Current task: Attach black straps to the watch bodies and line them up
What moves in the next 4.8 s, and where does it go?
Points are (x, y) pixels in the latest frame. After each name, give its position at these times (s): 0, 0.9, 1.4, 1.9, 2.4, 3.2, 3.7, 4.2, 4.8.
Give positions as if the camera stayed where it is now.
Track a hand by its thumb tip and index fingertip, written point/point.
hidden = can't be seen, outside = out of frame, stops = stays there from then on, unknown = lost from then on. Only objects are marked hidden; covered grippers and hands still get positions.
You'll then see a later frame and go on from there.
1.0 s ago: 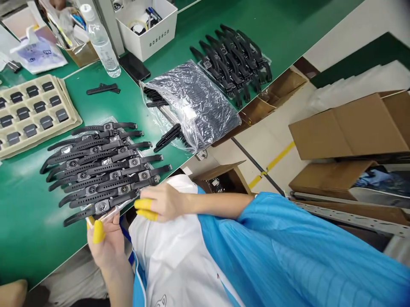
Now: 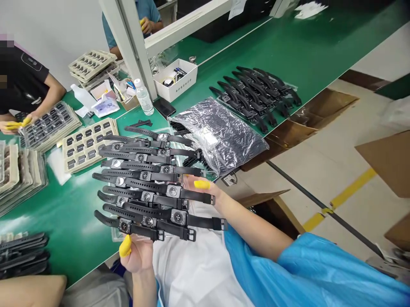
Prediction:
clear tray of strapped black watches: (151, 186) (259, 73) (256, 86) (250, 93) (225, 110) stops
black watch body: hidden (142, 156) (142, 156) (142, 156) (142, 156) (143, 158) (144, 160) (142, 160) (147, 164)
pair of black watch straps: hidden hidden hidden hidden hidden (189, 162) hidden hidden (151, 168)
left hand: (125, 239)/(124, 229) (173, 225)/(175, 214) (177, 223)/(177, 213) (180, 227)/(179, 215) (177, 224)/(178, 210) (147, 159)/(149, 159) (149, 162)/(146, 161) (146, 163)/(147, 155) (147, 168)/(152, 157)
right hand: (191, 183)/(179, 181) (281, 86)/(274, 83) (275, 90)/(272, 89) (289, 91)/(281, 91) (219, 148)/(216, 133) (193, 159)/(193, 155) unknown

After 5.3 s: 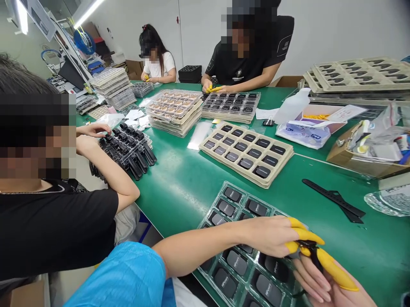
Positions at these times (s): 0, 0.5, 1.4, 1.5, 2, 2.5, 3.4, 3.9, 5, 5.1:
black watch body: (306, 245) (300, 242) (295, 230) (289, 216) (267, 195) (297, 239) (301, 247) (287, 219) (290, 220) (290, 220)
pair of black watch straps: (316, 258) (314, 264) (328, 274) (317, 260) (344, 271) (297, 260) (326, 272) (316, 240) (321, 249) (321, 249)
left hand: (298, 242)/(318, 241) (301, 250)/(305, 245) (308, 237)/(310, 232) (305, 222)/(299, 214) (280, 197)/(274, 190) (286, 235)/(322, 242) (307, 255)/(332, 246) (263, 201)/(276, 204) (263, 206)/(263, 203) (261, 204)/(262, 202)
right hand: (313, 246)/(321, 280) (309, 251)/(318, 277) (328, 247)/(309, 250) (315, 243)/(300, 251) (331, 252)/(324, 253) (314, 249)/(309, 254) (328, 253)/(317, 256) (331, 254)/(319, 249) outside outside

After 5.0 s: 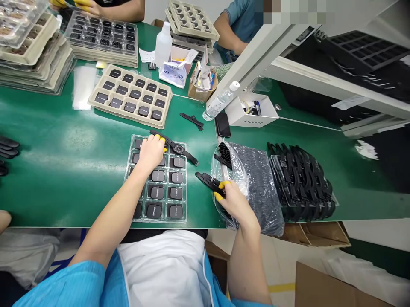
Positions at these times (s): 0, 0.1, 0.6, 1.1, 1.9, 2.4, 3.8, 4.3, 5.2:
black watch body: hidden hidden (175, 146) (186, 155) (185, 157) (182, 146) (186, 158) (185, 159) (166, 154)
pair of black watch straps: (210, 183) (211, 183) (206, 170) (192, 171) (194, 167) (192, 167) (187, 168) (185, 170) (180, 161)
left hand: (162, 148)/(162, 145) (161, 147)/(162, 145) (178, 150)/(178, 144) (175, 159)/(193, 152) (183, 161)/(189, 156) (185, 146)/(180, 143) (181, 161)/(195, 153) (183, 164)/(191, 157) (151, 151)/(157, 151)
right hand: (216, 193)/(218, 189) (217, 193)/(219, 190) (207, 159)/(201, 163) (188, 159)/(184, 165) (193, 155)/(189, 163) (191, 158)/(185, 166) (194, 158)/(192, 165) (193, 158)/(191, 167) (180, 165)/(178, 163)

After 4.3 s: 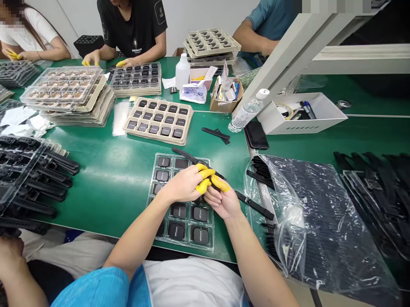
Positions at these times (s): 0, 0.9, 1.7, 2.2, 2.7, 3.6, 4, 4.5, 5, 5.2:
black watch body: (206, 177) (187, 171) (184, 162) stops
black watch body: (164, 162) hidden hidden hidden (191, 162) (204, 170) (201, 172) stops
pair of black watch straps: (206, 189) (202, 178) (166, 152) stops
pair of black watch straps: (256, 206) (256, 206) (254, 204) (252, 202) (199, 183) (215, 179) (209, 181) (206, 180) stops
left hand: (204, 182)/(213, 175) (172, 168)/(178, 168) (167, 161)/(168, 160) (163, 164)/(167, 163) (191, 166)/(195, 159) (199, 174)/(211, 166) (198, 174)/(208, 170) (196, 176)/(204, 170) stops
right hand: (214, 177)/(213, 186) (203, 182)/(200, 181) (232, 187)/(234, 180) (264, 207)/(266, 206) (205, 169)/(201, 176) (210, 171)/(209, 180) (205, 175)/(205, 181) stops

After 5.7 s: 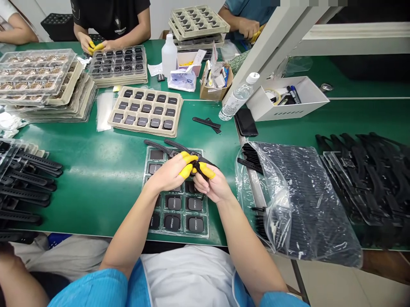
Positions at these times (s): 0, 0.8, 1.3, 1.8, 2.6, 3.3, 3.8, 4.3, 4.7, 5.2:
black watch body: (193, 164) (189, 163) (142, 141) (192, 164) stops
pair of black watch straps: (201, 172) (205, 183) (170, 157) (192, 180) (193, 181) (195, 182) (196, 178) (196, 181) (198, 181) (200, 178)
left hand: (189, 167)/(199, 160) (195, 166)/(193, 160) (152, 134)/(144, 139) (185, 167)/(202, 159) (188, 167)/(203, 158) (190, 168)/(204, 160) (188, 168)/(204, 159) (189, 168)/(204, 159) (192, 170)/(202, 161) (195, 170)/(203, 154)
right hand: (199, 165)/(199, 173) (200, 165)/(196, 169) (191, 170)/(191, 175) (194, 168)/(194, 174) (197, 167)/(197, 172) (198, 168)/(200, 173) (197, 171)/(198, 176) (199, 167)/(199, 171) (198, 166)/(200, 171) (201, 164)/(200, 168)

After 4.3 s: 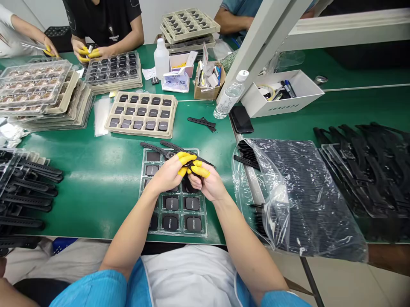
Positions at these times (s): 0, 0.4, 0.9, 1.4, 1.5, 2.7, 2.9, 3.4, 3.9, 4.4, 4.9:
black watch body: (188, 165) (189, 166) (188, 164) (166, 158) (156, 154) (152, 155) stops
black watch body: hidden hidden hidden hidden (193, 171) (193, 171) (193, 171) (194, 170) (192, 169) (181, 164) (182, 168)
pair of black watch straps: (189, 181) (191, 181) (193, 178) (187, 165) (174, 159) (133, 152) stops
bunch of black watch straps: hidden hidden hidden (252, 159) (249, 160) (232, 168) (231, 166) (228, 165) (228, 165) (239, 170) (239, 170)
pair of black watch straps: hidden hidden hidden hidden hidden hidden hidden hidden (233, 157) (202, 174) (192, 180)
left hand: (183, 168)/(198, 158) (187, 170)/(196, 161) (189, 170)/(196, 153) (150, 156)/(156, 155) (147, 154)/(151, 155) (188, 177)/(185, 175) (190, 177)/(186, 174) (189, 172)/(186, 173) (191, 171)/(189, 170) (182, 168)/(185, 158) (176, 172)/(191, 161)
right hand: (191, 167)/(193, 170) (191, 166)/(194, 170) (193, 164)/(194, 167) (201, 163)/(201, 163) (225, 157)/(225, 152) (236, 160)/(240, 153) (237, 161)/(247, 153) (234, 161)/(240, 157) (232, 160)/(238, 158) (201, 164)/(199, 165) (185, 172)/(187, 178)

